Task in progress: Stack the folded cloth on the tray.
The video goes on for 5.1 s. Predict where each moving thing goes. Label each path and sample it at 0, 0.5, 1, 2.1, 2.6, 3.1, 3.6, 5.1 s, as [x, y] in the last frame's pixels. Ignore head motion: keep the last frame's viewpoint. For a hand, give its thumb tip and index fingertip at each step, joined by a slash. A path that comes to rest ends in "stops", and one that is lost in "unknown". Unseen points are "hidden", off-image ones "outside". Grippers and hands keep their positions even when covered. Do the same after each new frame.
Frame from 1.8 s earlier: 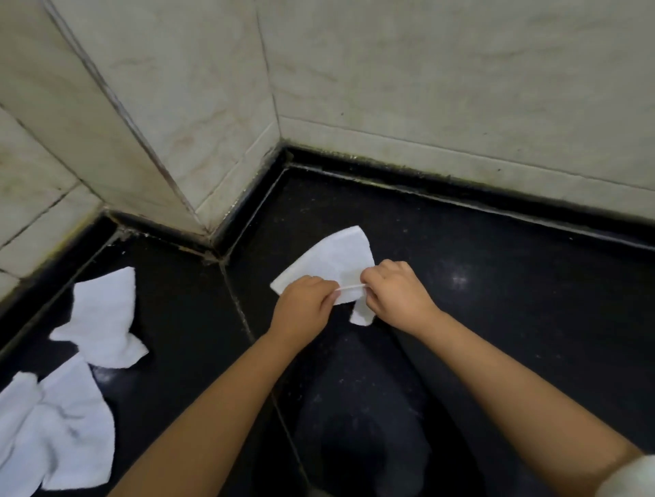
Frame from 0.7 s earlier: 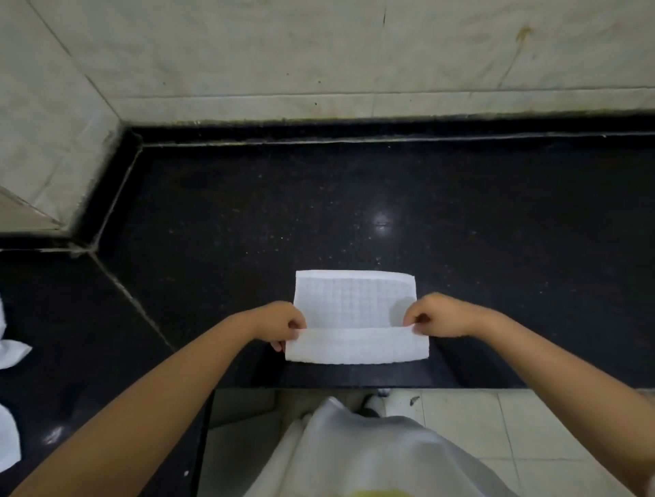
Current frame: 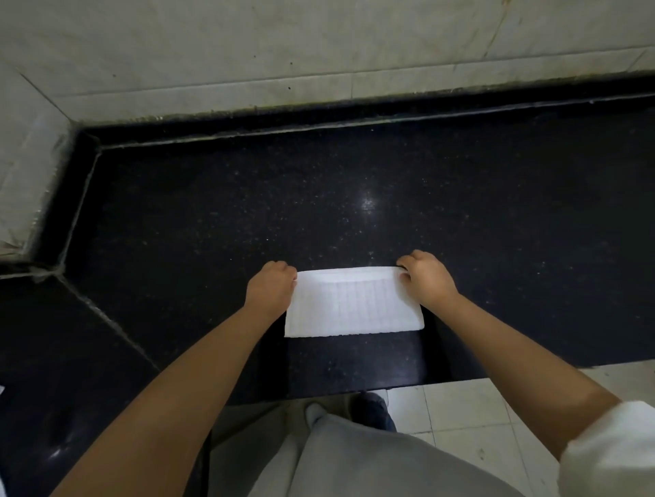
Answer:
white cloth: [353, 302] [349, 235] [357, 297] [323, 293] [316, 292] [324, 295] outside outside
left hand: [292, 272]/[292, 271] [286, 241]/[278, 259] [302, 300]/[298, 285] [242, 326]/[232, 311] [249, 326]/[246, 313] [315, 340]/[313, 321] [621, 320]/[625, 312] outside
right hand: [409, 268]/[402, 261] [429, 245]/[423, 246] [424, 304]/[438, 302] [305, 333]/[306, 330] [293, 330]/[298, 315] [355, 321]/[347, 321] outside outside

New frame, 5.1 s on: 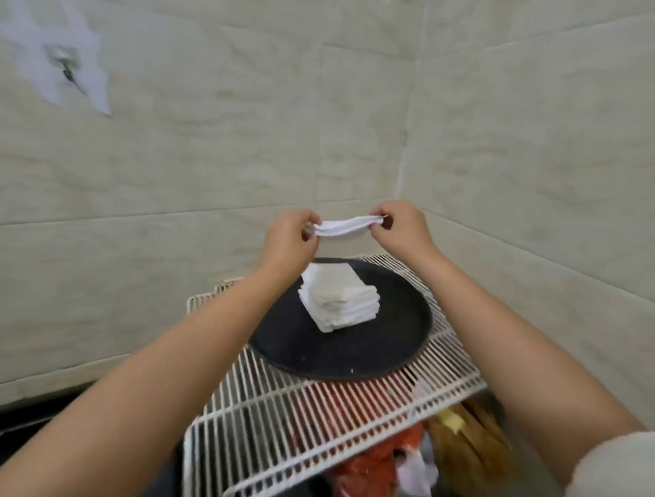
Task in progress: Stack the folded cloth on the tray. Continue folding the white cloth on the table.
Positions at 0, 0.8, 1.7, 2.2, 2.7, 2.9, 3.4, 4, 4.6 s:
white cloth: [345, 225] [338, 274] hidden hidden hidden hidden hidden hidden hidden
left hand: [307, 235]/[319, 228] [324, 304]/[319, 275] unknown
right hand: [378, 226]/[369, 225] [374, 292]/[368, 298] unknown

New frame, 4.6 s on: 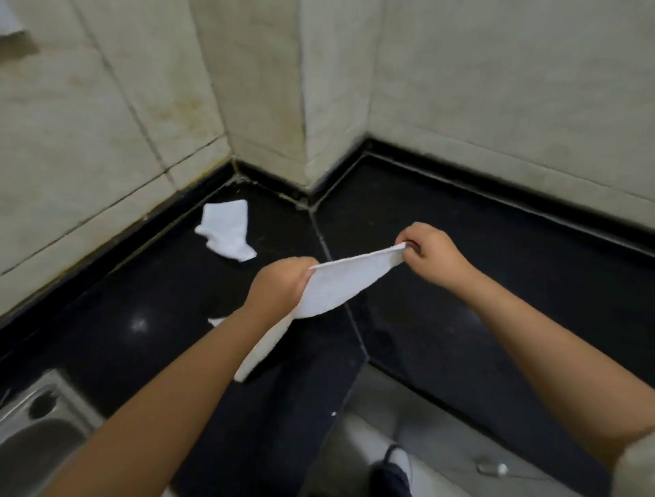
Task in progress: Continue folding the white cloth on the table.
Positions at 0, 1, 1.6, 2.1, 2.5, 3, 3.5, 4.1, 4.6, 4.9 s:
white cloth: [343, 281] [546, 355] [536, 347] [562, 319] [542, 347] [542, 348] [519, 317] [514, 318] [505, 321] [503, 323]
white cloth: [262, 346] [346, 312] stops
left hand: [315, 265]/[316, 268] [474, 341]/[473, 345] [490, 292]/[485, 296] [510, 277]/[496, 279] [473, 351]/[458, 351] [495, 329]/[489, 300] [469, 312]/[451, 292] [438, 318]/[429, 311] [481, 346]/[475, 339] [489, 371]/[485, 349]
right hand: [408, 246]/[398, 248] [607, 404]/[601, 414] [609, 352]/[597, 353] [630, 335]/[619, 335] [591, 432]/[591, 416] [597, 393]/[598, 398] [508, 336]/[507, 332] [486, 322]/[482, 318] [512, 382]/[505, 365] [524, 366]/[508, 364]

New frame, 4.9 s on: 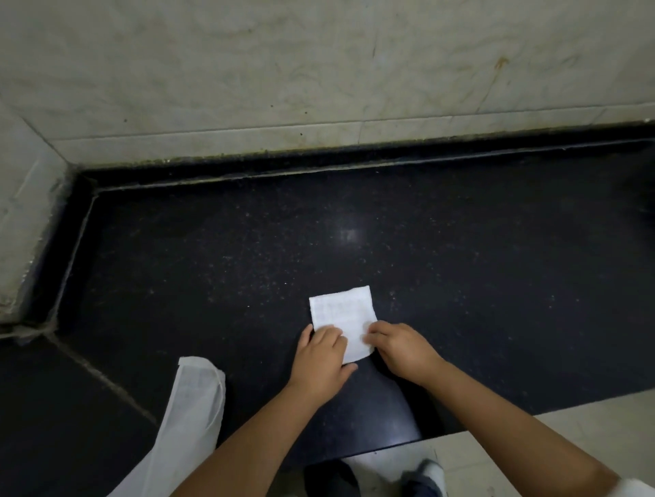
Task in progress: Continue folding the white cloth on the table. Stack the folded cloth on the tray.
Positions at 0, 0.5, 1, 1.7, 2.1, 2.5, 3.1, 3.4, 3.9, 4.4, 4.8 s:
white cloth: [343, 320] [641, 346] outside outside outside outside outside hidden hidden hidden hidden
white cloth: [179, 441] [179, 441] [179, 441] [179, 441] [179, 441] [179, 441] [179, 441] [179, 441] [179, 441] [179, 441] [168, 470]
left hand: [357, 372]/[345, 347] [568, 343]/[542, 338] outside outside outside outside outside outside outside outside outside
right hand: [380, 347]/[369, 348] [637, 361]/[610, 339] outside outside outside outside outside outside outside outside/[348, 466] [225, 419]/[203, 403]

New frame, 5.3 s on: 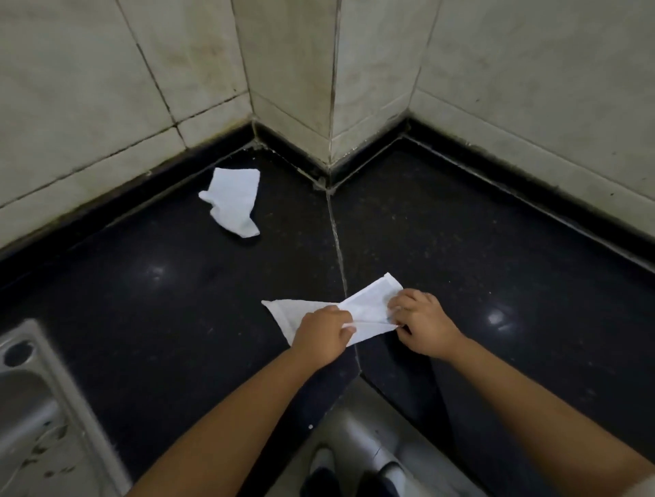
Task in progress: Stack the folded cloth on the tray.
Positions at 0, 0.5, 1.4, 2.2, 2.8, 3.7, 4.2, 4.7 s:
white cloth: [346, 316] [436, 249] [532, 406] [512, 394] [593, 362] [552, 397] [558, 399] [553, 385]
left hand: [352, 319]/[347, 320] [404, 193]/[397, 206] [482, 337]/[476, 346] [477, 323]/[480, 316] [507, 338]/[495, 340] [525, 372]/[520, 329] [528, 373]/[521, 330] [508, 352]/[509, 317]
right hand: [403, 333]/[396, 329] [525, 245]/[517, 240] [627, 460]/[626, 463] [614, 423]/[596, 413] outside [620, 468]/[625, 471] [628, 463]/[645, 470] [631, 419]/[635, 429]

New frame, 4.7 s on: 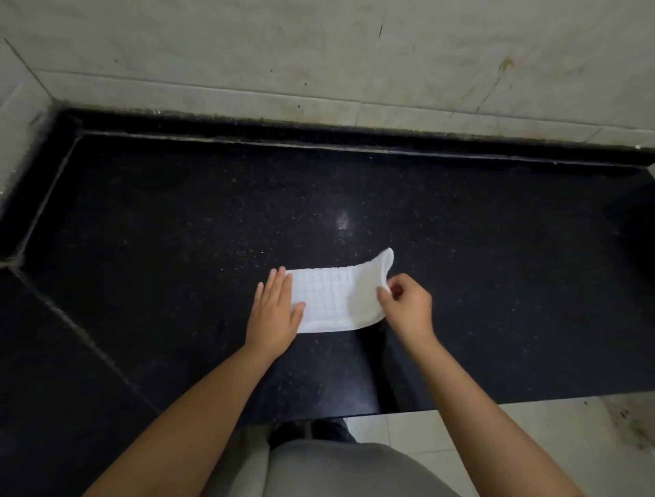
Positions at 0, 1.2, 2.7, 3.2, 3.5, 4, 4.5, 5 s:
white cloth: [338, 298] [306, 298] outside outside outside outside outside outside
left hand: [299, 296]/[285, 265] [260, 332]/[257, 317] outside outside outside outside outside outside
right hand: [382, 289]/[385, 296] [343, 326]/[322, 306] outside outside outside outside outside outside

